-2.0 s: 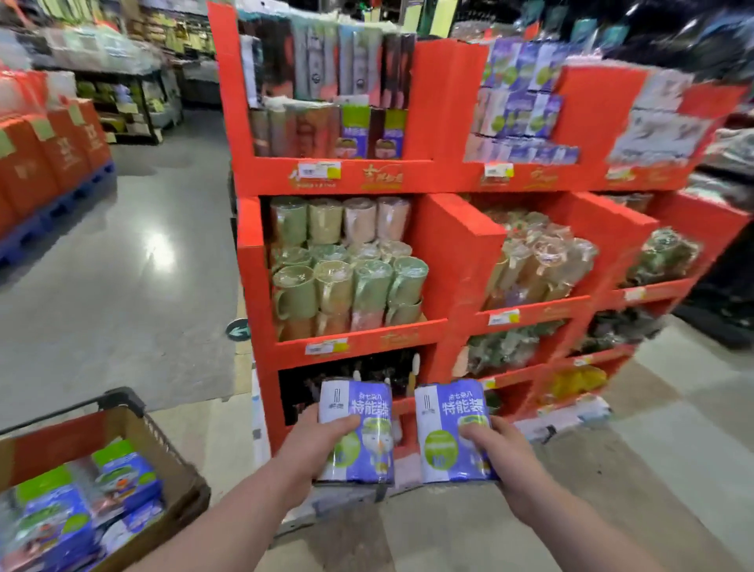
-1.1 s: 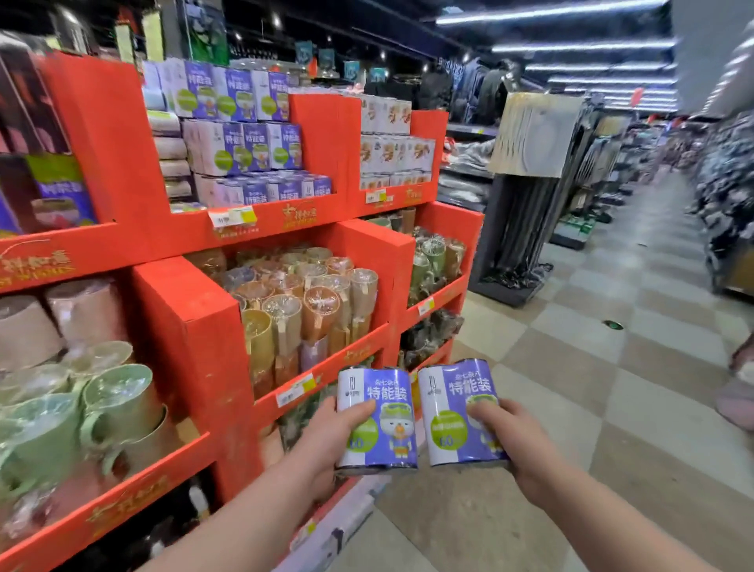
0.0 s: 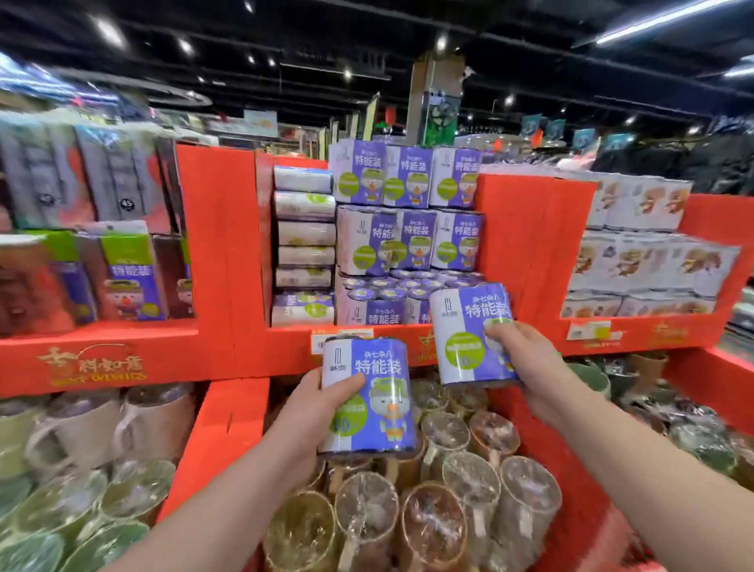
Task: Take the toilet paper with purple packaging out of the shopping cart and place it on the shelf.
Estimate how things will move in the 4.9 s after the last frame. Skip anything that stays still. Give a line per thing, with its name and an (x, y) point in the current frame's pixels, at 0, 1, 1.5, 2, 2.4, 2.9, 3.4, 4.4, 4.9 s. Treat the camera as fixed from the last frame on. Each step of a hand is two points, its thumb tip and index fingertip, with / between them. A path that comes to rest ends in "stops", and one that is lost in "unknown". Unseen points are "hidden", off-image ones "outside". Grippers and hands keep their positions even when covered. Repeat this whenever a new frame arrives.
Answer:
purple toilet paper pack: (474, 334) (418, 244) (429, 236) stops
purple toilet paper pack: (366, 395) (336, 323) (395, 277) (475, 252) (467, 250) (465, 249) stops
left hand: (364, 377)/(364, 372) (346, 305)/(342, 297) (400, 262)/(392, 254) (419, 311)/(403, 282) (410, 307)/(403, 280) (409, 306)/(403, 278) (408, 310)/(402, 281) (396, 312)/(380, 276) (266, 447)/(227, 387)
right hand: (480, 327)/(472, 333) (427, 256)/(434, 240) (423, 222)/(421, 221) (475, 242)/(469, 212) (470, 241)/(471, 216) (473, 247)/(468, 215) (473, 241)/(464, 211) (428, 261)/(419, 235) (318, 444)/(300, 417)

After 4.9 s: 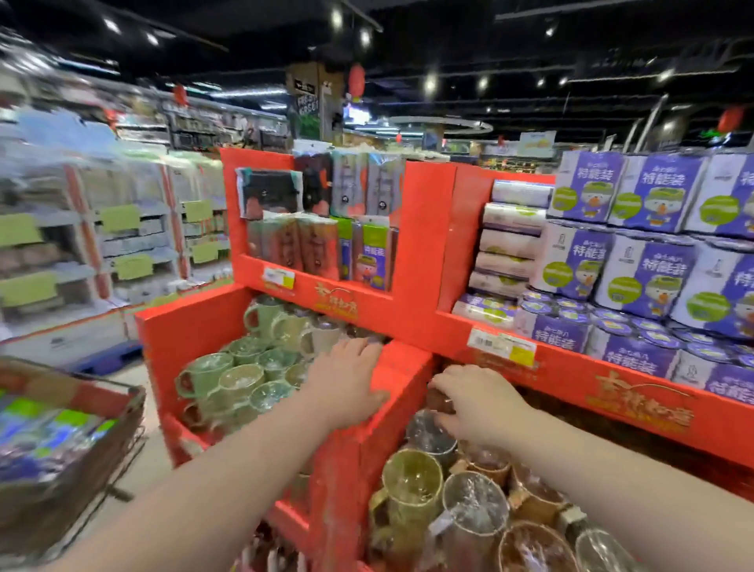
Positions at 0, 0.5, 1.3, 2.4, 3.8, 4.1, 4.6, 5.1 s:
left hand: (392, 390)/(383, 337) outside outside outside outside outside outside outside
right hand: (430, 411)/(428, 385) (50, 541)/(74, 489) outside outside outside outside outside outside

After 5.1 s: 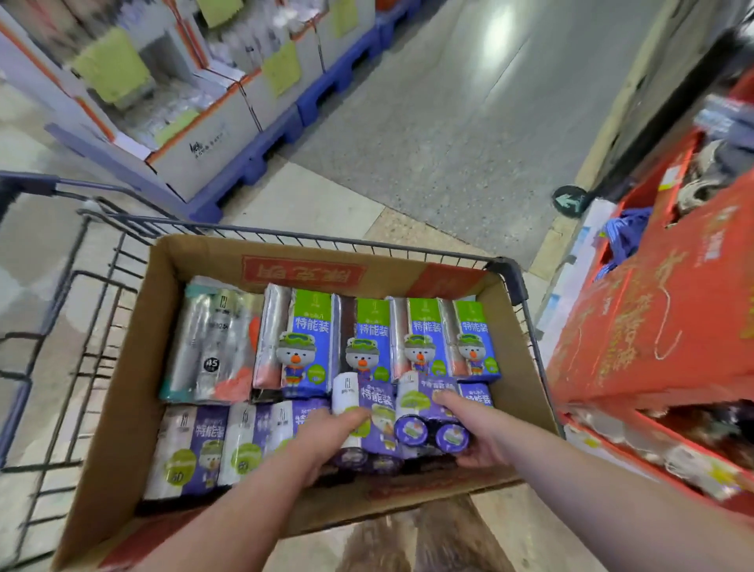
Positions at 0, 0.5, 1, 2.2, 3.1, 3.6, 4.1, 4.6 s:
purple toilet paper pack: (429, 413) (489, 482) outside hidden hidden hidden hidden hidden
purple toilet paper pack: (364, 415) (372, 477) outside hidden hidden hidden hidden hidden
left hand: (373, 405)/(355, 418) (383, 447)/(374, 447) outside unknown
right hand: (431, 393)/(435, 417) (490, 500)/(497, 486) outside unknown

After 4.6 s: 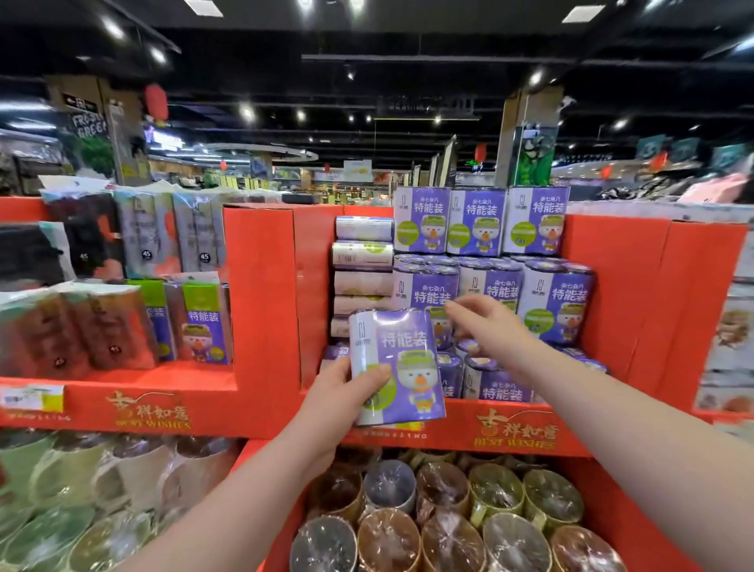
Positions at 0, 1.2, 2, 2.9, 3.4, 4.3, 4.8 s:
purple toilet paper pack: (396, 366) (495, 310) (507, 317) hidden hidden hidden hidden
left hand: (385, 370)/(391, 365) (407, 366)/(413, 354) (399, 536)/(379, 483) unknown
right hand: (439, 303)/(444, 307) (494, 341)/(517, 319) outside/(437, 546) unknown

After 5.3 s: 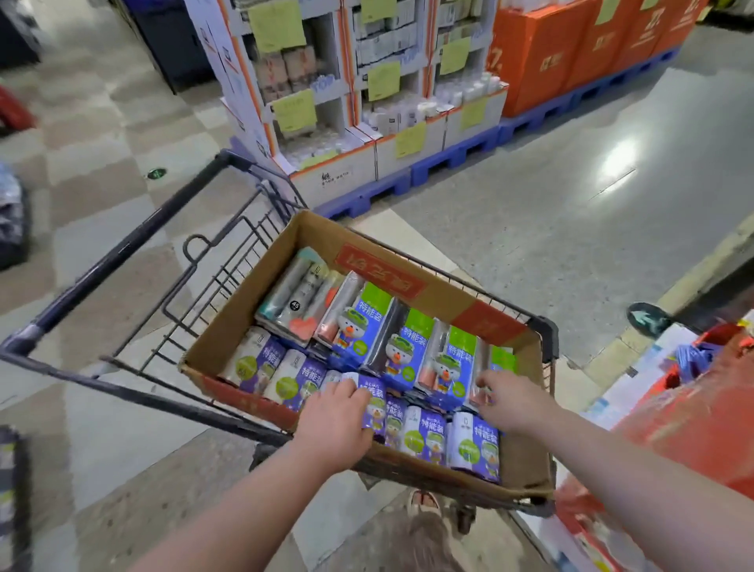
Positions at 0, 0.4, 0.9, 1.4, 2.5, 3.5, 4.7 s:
purple toilet paper pack: (475, 446) (475, 446) (474, 443) (452, 447) (591, 528) hidden hidden
purple toilet paper pack: (363, 402) (364, 396) (362, 409) (376, 415) (506, 427) hidden hidden
left hand: (372, 421)/(366, 393) (364, 405)/(352, 376) (363, 408)/(340, 401) (381, 410)/(354, 414) (508, 422)/(500, 416) unknown
right hand: (478, 402)/(478, 386) (486, 429)/(492, 424) (466, 445)/(483, 451) (447, 448)/(461, 456) (580, 519)/(598, 522) unknown

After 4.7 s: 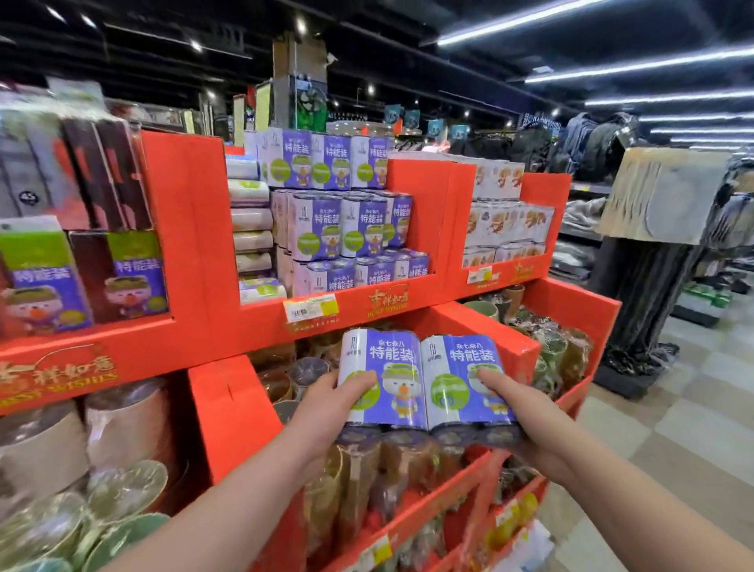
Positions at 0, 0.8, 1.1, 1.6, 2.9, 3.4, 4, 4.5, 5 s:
purple toilet paper pack: (468, 382) (433, 222) (418, 219) (413, 219) (421, 199) (421, 199) (421, 199) (421, 199) hidden
purple toilet paper pack: (382, 380) (364, 279) (350, 272) (336, 260) (358, 160) (299, 160) (300, 161) (323, 158) (323, 158)
left hand: (376, 372)/(374, 377) (358, 278)/(348, 287) (337, 272)/(337, 272) (324, 259)/(326, 262) (347, 254)/(314, 245) (328, 281)/(306, 281) (326, 280)/(306, 279) (325, 281)/(297, 268) (273, 394)/(229, 364)
right hand: (471, 373)/(457, 387) (425, 233)/(431, 208) (414, 237)/(421, 202) (411, 231)/(414, 199) (360, 148)/(364, 137) (298, 150)/(309, 144) (308, 178)/(319, 168) (334, 227)/(324, 217) (308, 385)/(289, 372)

